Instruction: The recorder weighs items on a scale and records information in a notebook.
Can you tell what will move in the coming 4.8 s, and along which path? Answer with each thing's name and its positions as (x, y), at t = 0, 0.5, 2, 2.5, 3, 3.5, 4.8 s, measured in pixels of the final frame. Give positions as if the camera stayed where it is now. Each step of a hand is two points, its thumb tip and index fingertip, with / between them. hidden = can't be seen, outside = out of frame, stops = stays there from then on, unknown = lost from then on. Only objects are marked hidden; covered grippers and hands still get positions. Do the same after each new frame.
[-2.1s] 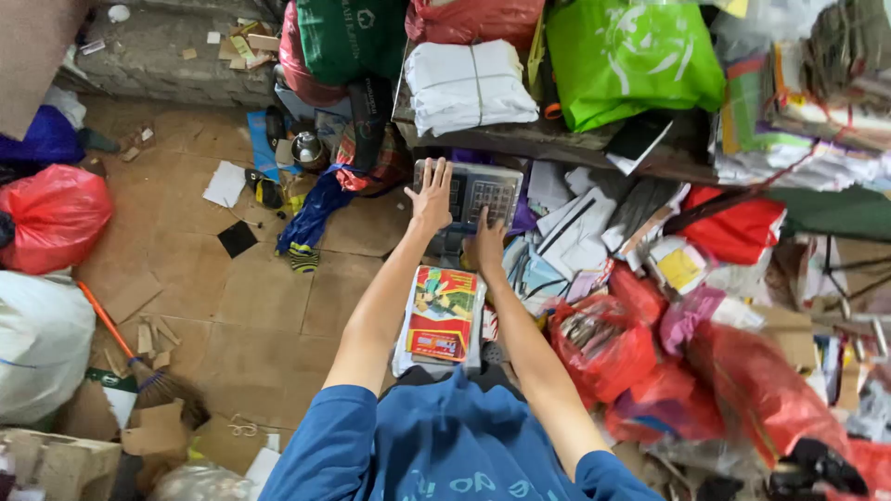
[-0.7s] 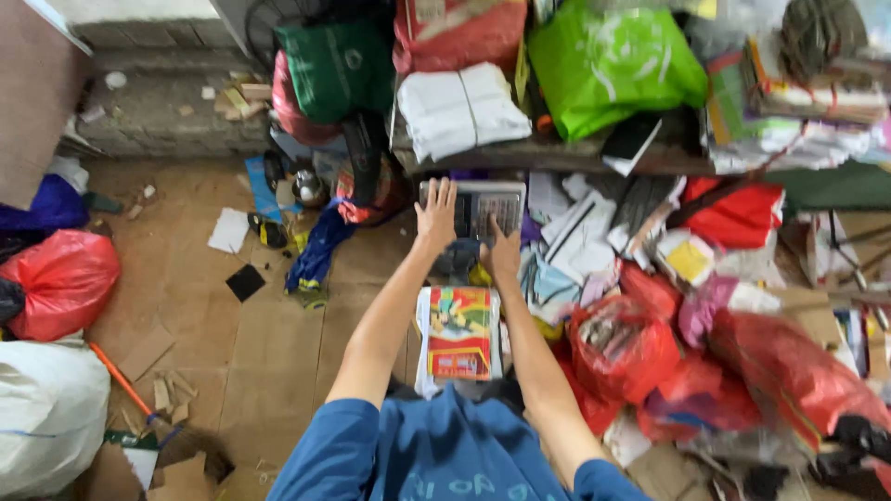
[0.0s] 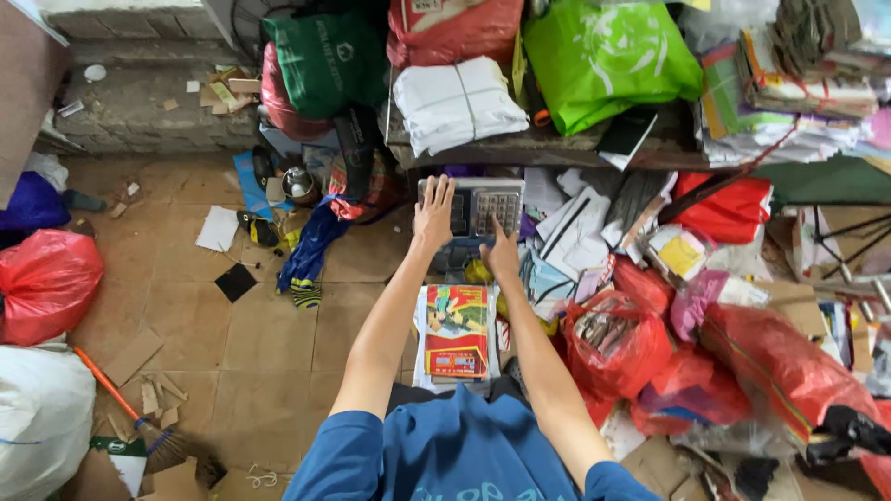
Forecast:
right hand: (482, 247)/(495, 213) (479, 251)/(489, 215) (469, 251)/(484, 208) (476, 256)/(497, 214) (468, 254)/(492, 214) (487, 245)/(520, 211) (484, 251)/(512, 208)

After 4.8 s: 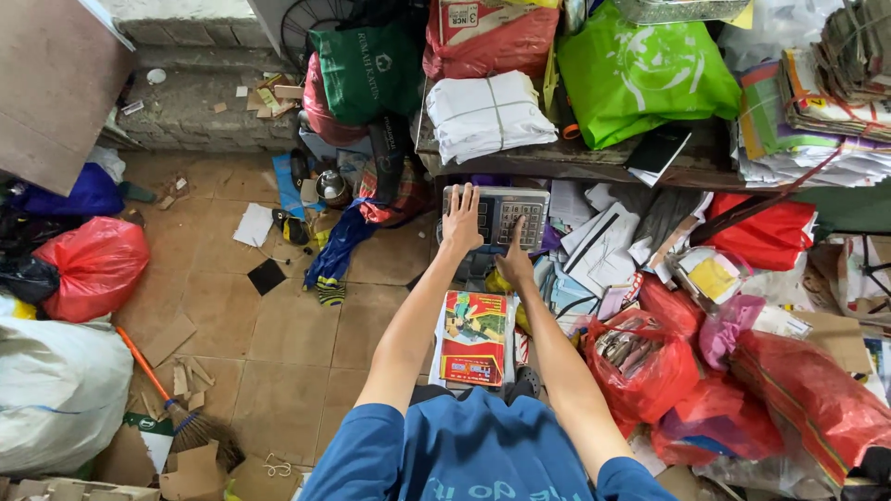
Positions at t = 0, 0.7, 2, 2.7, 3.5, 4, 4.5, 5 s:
right hand: (497, 258)/(528, 215) (507, 257)/(530, 214) (531, 253)/(547, 216) (522, 260)/(546, 225) (524, 276)/(538, 232) (519, 271)/(539, 231) (519, 265)/(539, 227) (522, 260)/(536, 223)

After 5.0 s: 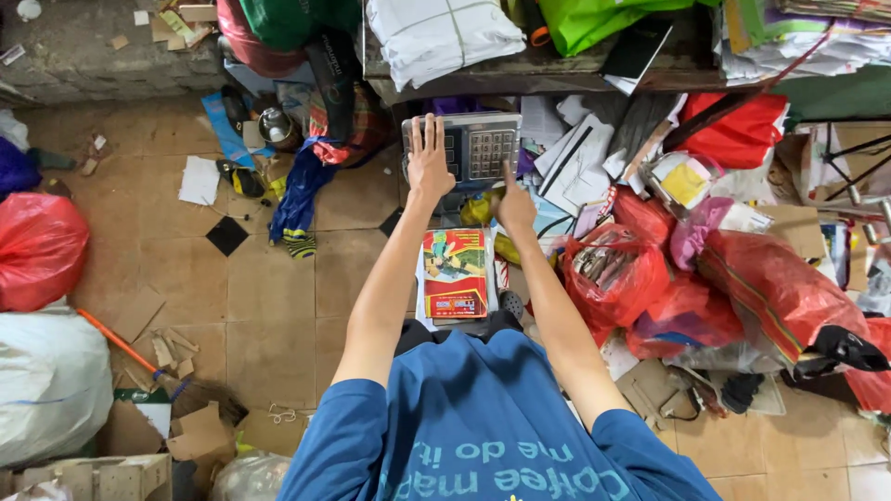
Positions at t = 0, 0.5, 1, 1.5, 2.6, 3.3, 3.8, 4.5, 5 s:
right hand: (496, 197)/(508, 156) (500, 207)/(508, 159) (497, 191)/(512, 146) (496, 198)/(512, 152) (489, 197)/(500, 155) (492, 199)/(503, 156) (476, 199)/(488, 158) (470, 197)/(490, 154) (471, 193)/(487, 150)

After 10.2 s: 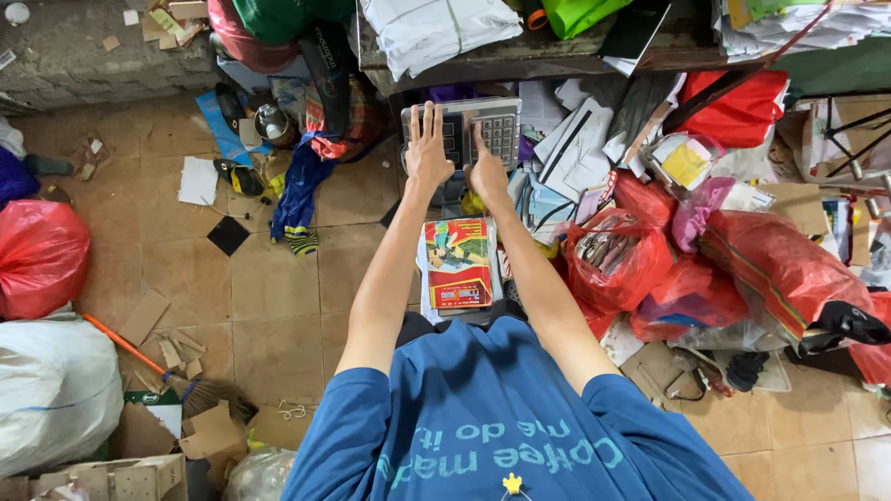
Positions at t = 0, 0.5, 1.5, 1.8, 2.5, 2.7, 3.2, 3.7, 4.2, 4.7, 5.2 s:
right hand: (468, 168)/(479, 120) (470, 172)/(477, 130) (473, 179)/(480, 132) (472, 171)/(479, 123) (474, 179)/(478, 126) (471, 182)/(480, 136) (471, 190)/(478, 143) (466, 182)/(480, 135) (468, 171)/(481, 123) (479, 168)/(491, 118) (478, 170)/(498, 122)

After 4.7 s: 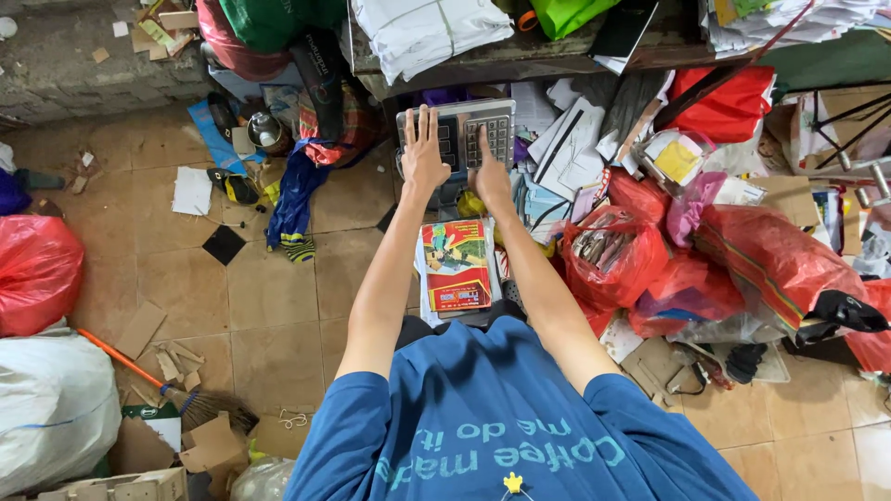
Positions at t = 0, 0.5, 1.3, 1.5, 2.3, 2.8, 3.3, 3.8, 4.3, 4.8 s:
left hand: (437, 166)/(431, 106) (434, 169)/(428, 108) (453, 184)/(456, 142) (453, 182)/(458, 143) (454, 182)/(455, 145) (454, 190)/(456, 148) (460, 191)/(455, 149) (458, 199)/(455, 154) (463, 195)/(463, 151) (459, 197)/(463, 149)
right hand: (476, 173)/(486, 123) (475, 175)/(494, 127) (478, 191)/(482, 138) (477, 182)/(478, 134) (471, 192)/(477, 146) (476, 195)/(472, 151) (473, 196)/(479, 147) stops

